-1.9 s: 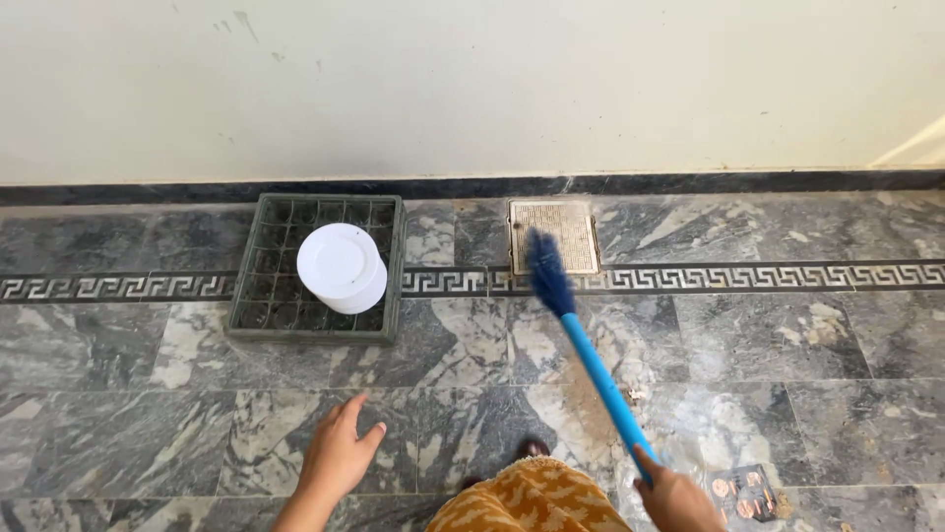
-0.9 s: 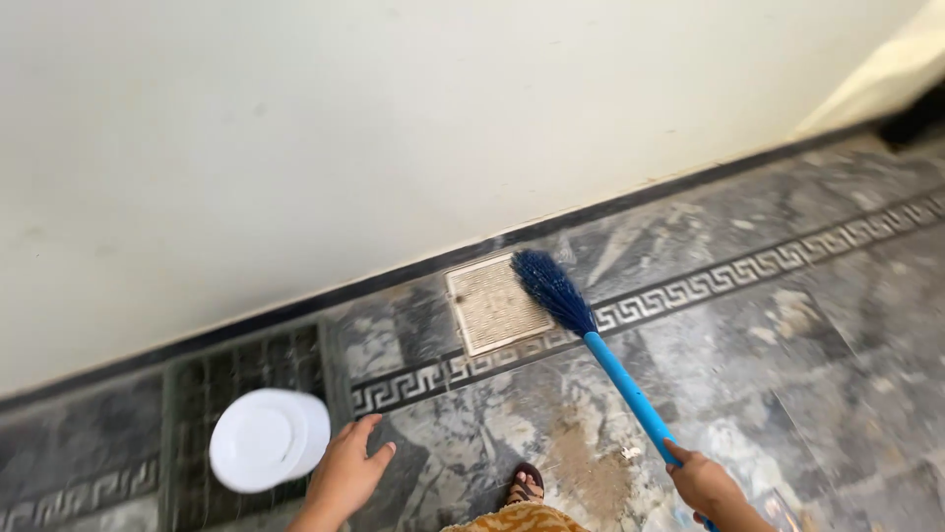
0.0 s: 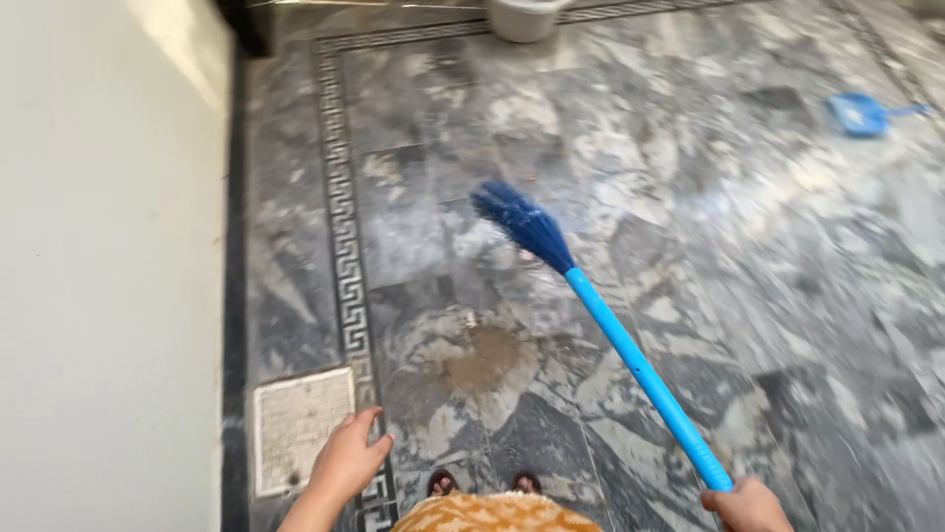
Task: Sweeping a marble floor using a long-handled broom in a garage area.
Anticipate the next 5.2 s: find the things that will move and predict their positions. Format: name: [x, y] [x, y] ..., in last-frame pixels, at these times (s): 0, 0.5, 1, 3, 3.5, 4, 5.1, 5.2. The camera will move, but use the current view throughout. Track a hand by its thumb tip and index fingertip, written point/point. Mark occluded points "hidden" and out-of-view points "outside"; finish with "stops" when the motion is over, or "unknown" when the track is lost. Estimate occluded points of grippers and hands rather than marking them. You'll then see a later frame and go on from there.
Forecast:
blue broom: [614, 328] outside [666, 479] [500, 365] [594, 385] [484, 377] [678, 220] [701, 213]
left hand: [391, 439]/[378, 413] [444, 441]/[436, 407] [442, 401]/[436, 372] [410, 343]/[401, 321] [445, 341]/[437, 321] [428, 337]/[418, 317] [516, 235]/[504, 206] [513, 230]/[501, 203]
right hand: [706, 499]/[725, 509] outside outside [522, 469]/[528, 473] [608, 517]/[615, 528] [508, 499]/[517, 505] [690, 326]/[699, 332] [707, 311]/[713, 318]

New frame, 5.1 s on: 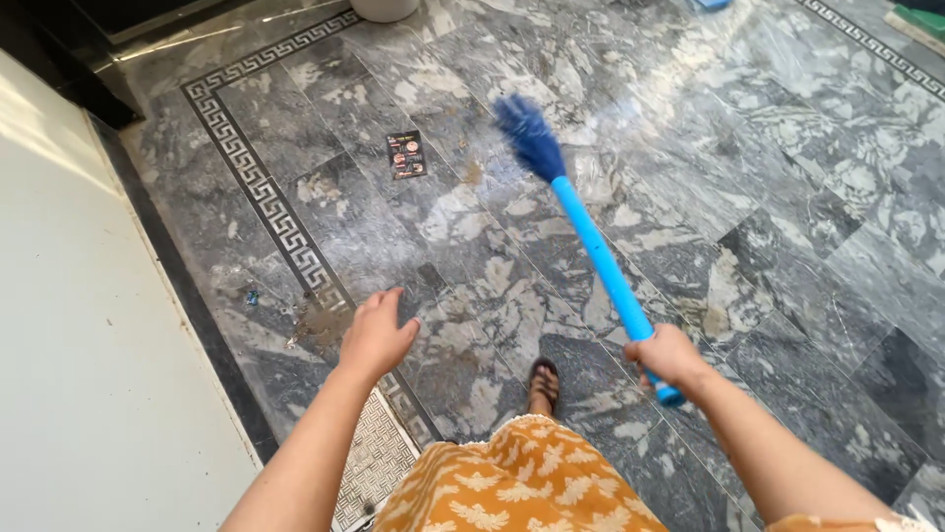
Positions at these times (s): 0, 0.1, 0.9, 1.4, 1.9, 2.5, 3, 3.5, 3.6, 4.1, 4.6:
blue broom: [588, 241] [609, 226] [502, 317] [497, 173] [448, 272] [462, 115] [502, 151] [403, 142] [408, 115] [371, 136] [339, 154]
black printed flyer: [406, 154] [406, 154] [406, 154] [406, 154] [373, 144] [241, 108] [241, 108] [241, 108] [241, 108] [241, 108] [156, 95]
clear plastic wrapper: hidden hidden [498, 182] [190, 277] stops
left hand: [415, 322]/[395, 288] [411, 315]/[392, 284] [388, 334]/[364, 313] [353, 290]/[333, 270] [312, 228]/[298, 212] [330, 176]/[314, 164] [343, 143]/[326, 138] [341, 129]/[321, 124] [340, 124]/[320, 119] [320, 113]/[303, 110] [262, 105]/[247, 100]
right hand: [626, 356]/[636, 359] [639, 332]/[647, 336] [566, 383]/[578, 379] [549, 257]/[557, 256] [520, 329]/[531, 330] [530, 176]/[536, 177] [536, 204]/[544, 212] [487, 163]/[489, 168] [488, 144]/[489, 148] unknown

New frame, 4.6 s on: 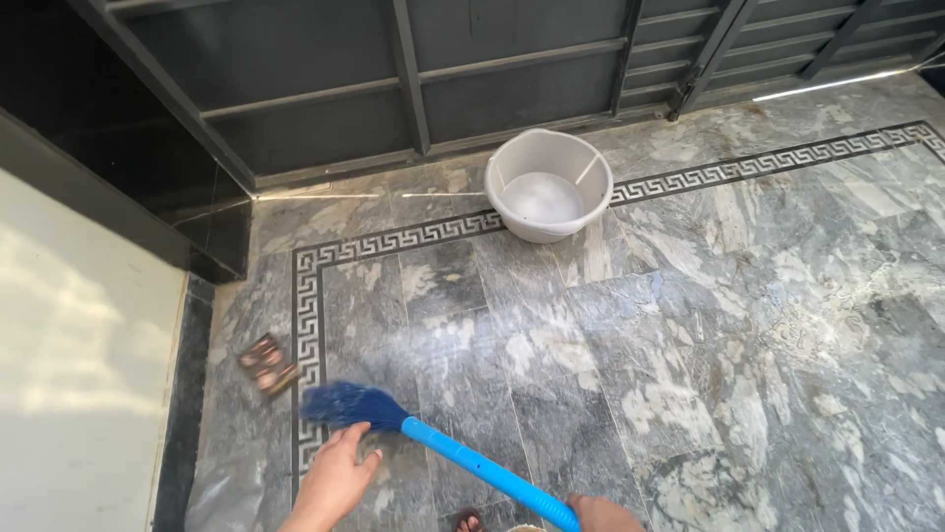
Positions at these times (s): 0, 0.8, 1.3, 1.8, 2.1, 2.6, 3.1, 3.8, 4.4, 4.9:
blue broom: [450, 451] [486, 340] [509, 268] [557, 237] [514, 261] [501, 165] [528, 218] [476, 130] [430, 216] [408, 191]
black printed flyer: [269, 365] [301, 283] [301, 283] [301, 283] [301, 283] [301, 283] [301, 283] [301, 283] [310, 209] [310, 359]
left hand: [379, 456]/[365, 426] [423, 360]/[404, 343] [452, 320]/[426, 311] [438, 307]/[412, 302] [437, 288]/[410, 288] [447, 260]/[422, 264] [472, 261]/[446, 265] [439, 263]/[415, 272] [419, 254]/[398, 268] [401, 259]/[381, 274]

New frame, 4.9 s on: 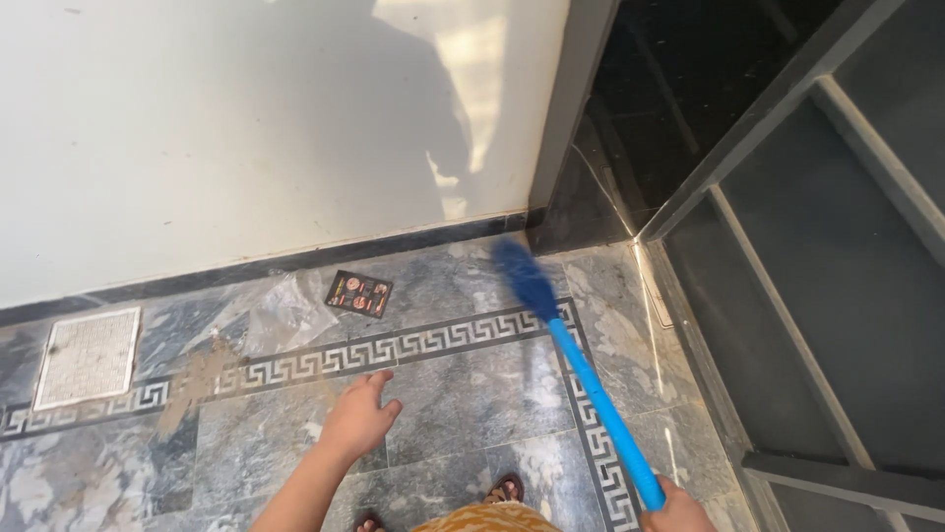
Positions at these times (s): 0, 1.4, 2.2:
blue broom: [588, 378] [112, 517] outside
left hand: [394, 406]/[384, 376] [207, 497]/[214, 503] outside
right hand: [646, 518]/[652, 480] outside [146, 322]/[156, 302]

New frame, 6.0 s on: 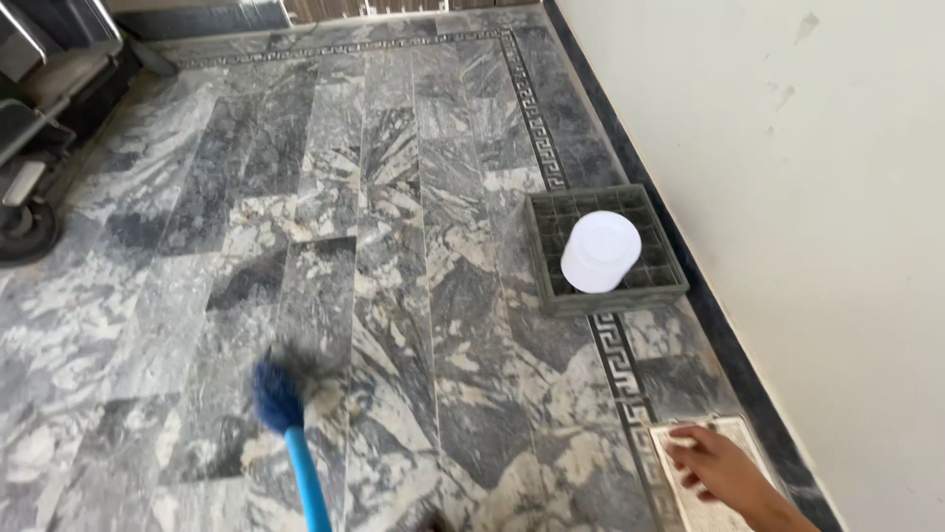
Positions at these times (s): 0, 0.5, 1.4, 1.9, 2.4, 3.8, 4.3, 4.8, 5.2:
blue broom: hidden hidden [330, 297] [386, 230] [440, 167] outside outside [281, 9] outside
right hand: [669, 447]/[670, 441] [552, 368]/[557, 366] [504, 259]/[511, 263] [513, 224]/[518, 231] [423, 173]/[423, 191] [367, 22]/[372, 27] [336, 7]/[344, 10] [315, 27]/[318, 26] outside

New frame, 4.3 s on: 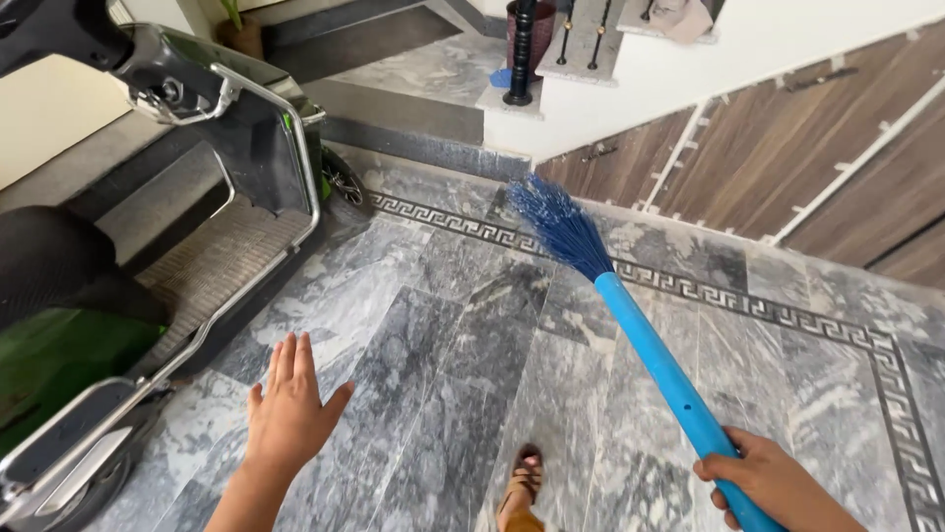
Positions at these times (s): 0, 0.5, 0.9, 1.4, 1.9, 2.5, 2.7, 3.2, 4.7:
blue broom: [656, 358] [539, 259] [382, 189] [291, 176] [244, 210] [245, 214] [212, 200] [241, 219] [285, 243]
left hand: [352, 383]/[298, 333] [322, 260]/[274, 225] [278, 239]/[222, 224] [164, 297]/[89, 296] [165, 314]/[91, 330] [177, 307]/[105, 328] [176, 307]/[105, 326] [180, 317]/[106, 341] [312, 318]/[261, 353]
right hand: [693, 462]/[702, 454] [589, 334]/[590, 316] [455, 204]/[439, 200] [298, 188]/[294, 190] [279, 197]/[261, 208] [266, 204]/[252, 215] [260, 170]/[237, 193] [283, 208]/[275, 212] [329, 245]/[331, 242]

